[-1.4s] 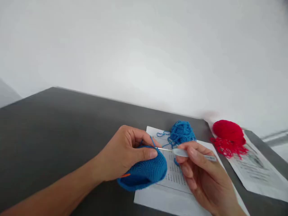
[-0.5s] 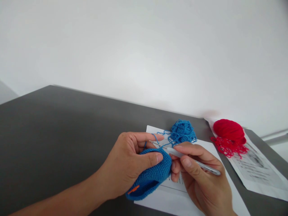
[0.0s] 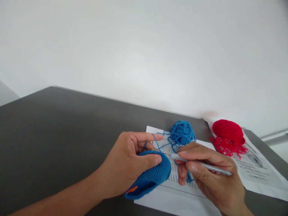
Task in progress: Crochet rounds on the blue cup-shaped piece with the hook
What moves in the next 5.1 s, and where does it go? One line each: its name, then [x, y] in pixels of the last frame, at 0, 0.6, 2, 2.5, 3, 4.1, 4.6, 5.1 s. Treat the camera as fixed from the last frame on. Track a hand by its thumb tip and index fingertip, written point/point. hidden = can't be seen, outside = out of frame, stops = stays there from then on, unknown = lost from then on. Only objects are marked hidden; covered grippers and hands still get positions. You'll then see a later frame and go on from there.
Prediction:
blue cup-shaped crochet piece: [150, 175] [149, 175] [151, 166] [149, 176] [147, 168] [147, 161] [148, 163] [153, 165]
grey-handled crochet hook: [194, 163] [198, 165] [176, 173] [174, 169] [171, 164] [175, 167] [189, 157] [185, 169]
left hand: [166, 157]/[165, 139] [163, 157]/[164, 143] [165, 145]/[158, 129] [171, 155]/[167, 135] [167, 148]/[162, 128] [156, 151]/[158, 137] [158, 150]/[162, 147] [162, 148]/[161, 132]
right hand: [187, 166]/[184, 156] [191, 168]/[187, 160] [170, 172]/[164, 163] unknown

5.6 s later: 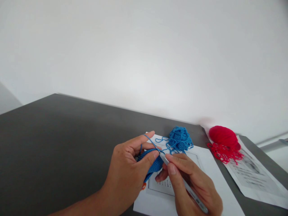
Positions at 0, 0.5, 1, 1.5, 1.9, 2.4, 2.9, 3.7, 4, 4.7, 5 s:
blue cup-shaped crochet piece: [153, 166] [150, 172] [154, 167] [152, 169] [146, 173] [143, 170] [141, 171] [138, 172] [138, 174] stops
grey-handled crochet hook: [180, 177] [175, 184] [185, 181] [169, 179] [173, 180] [179, 176] [185, 179] [192, 178] [193, 177] [202, 179] [203, 178]
left hand: [159, 151]/[161, 152] [169, 153]/[161, 134] [160, 149]/[155, 129] [165, 150]/[159, 129] [165, 151]/[162, 131] [162, 150]/[158, 131] [161, 152]/[158, 133] [162, 158]/[161, 137] [161, 160]/[161, 140] [162, 162]/[163, 143] [162, 161]/[163, 143]
right hand: [168, 169]/[163, 157] [167, 181]/[167, 166] [174, 171]/[171, 159] [163, 175]/[159, 165] [169, 182]/[163, 171] [172, 174]/[170, 159] [174, 173]/[168, 162] [182, 177]/[175, 168] [184, 180]/[177, 168] [186, 179]/[181, 170] [186, 178]/[180, 166]

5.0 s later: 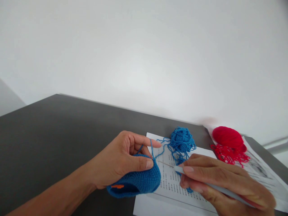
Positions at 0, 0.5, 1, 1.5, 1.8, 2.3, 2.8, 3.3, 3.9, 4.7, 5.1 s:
blue cup-shaped crochet piece: [137, 179] [136, 182] [139, 183] [153, 178] [152, 180] [152, 185] [151, 185] [149, 182] [153, 170] stops
grey-handled crochet hook: [208, 185] [212, 188] [198, 172] [184, 162] [185, 163] [187, 166] [195, 170] [200, 175] [198, 176] [198, 177] [197, 184]
left hand: [163, 165]/[164, 145] [159, 172]/[165, 156] [161, 170]/[166, 156] [166, 161]/[165, 155] [174, 164]/[171, 158] [174, 164]/[168, 142] [168, 164]/[164, 142] [164, 161]/[162, 141] [159, 155]/[158, 137] [157, 155]/[158, 136] [156, 154]/[157, 137]
right hand: [189, 184]/[183, 171] [192, 191]/[186, 179] [198, 170]/[189, 162] [181, 159]/[176, 154] [184, 161]/[180, 154] [184, 166]/[180, 156] [191, 174]/[185, 162] [189, 175]/[186, 165] [184, 171]/[184, 166] [182, 170]/[181, 166] [182, 172]/[180, 165]

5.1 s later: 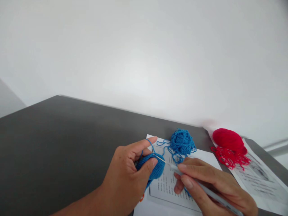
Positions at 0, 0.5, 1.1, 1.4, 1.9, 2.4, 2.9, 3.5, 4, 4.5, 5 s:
blue cup-shaped crochet piece: [155, 171] [153, 166] [153, 165] [156, 170] [156, 176] [155, 176] [149, 170] [149, 171] [148, 170] [149, 171] [150, 172]
grey-handled crochet hook: [198, 185] [194, 189] [185, 194] [185, 190] [192, 184] [188, 181] [177, 176] [176, 178] stops
left hand: [156, 155]/[157, 138] [157, 152]/[156, 137] [155, 151]/[155, 136] [159, 158]/[162, 142] [165, 161]/[164, 141] [163, 159]/[162, 142] [162, 155]/[158, 140] [161, 155]/[157, 141] [161, 154]/[159, 143] [160, 155]/[160, 146] [162, 157]/[162, 148]
right hand: [182, 173]/[180, 167] [179, 177]/[175, 173] [171, 180]/[166, 172] [171, 178]/[166, 171] [181, 177]/[180, 168] [176, 175]/[176, 168] [167, 172]/[165, 165] [165, 174]/[162, 164] stops

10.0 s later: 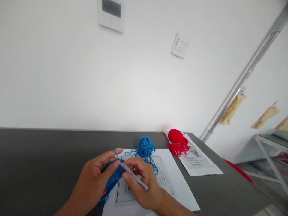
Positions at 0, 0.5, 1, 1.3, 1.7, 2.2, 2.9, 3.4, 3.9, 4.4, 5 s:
grey-handled crochet hook: [133, 175] [130, 168] [134, 170] [132, 162] [130, 169] [133, 170] [135, 160] [133, 160] [134, 163] [132, 170] [131, 170]
left hand: [122, 160]/[124, 155] [120, 156]/[121, 144] [121, 160]/[122, 145] [120, 155]/[121, 144] [119, 157]/[120, 148] [119, 157]/[121, 147] [121, 159]/[123, 148] [119, 159]/[121, 153] unknown
right hand: [125, 176]/[123, 166] [122, 168]/[120, 162] [126, 167]/[124, 163] [126, 159]/[122, 158] [125, 169]/[120, 161] [128, 169]/[123, 160] [134, 155]/[130, 159] [132, 153]/[130, 159] [132, 156]/[128, 162] [126, 169]/[123, 164] [123, 171]/[122, 164]

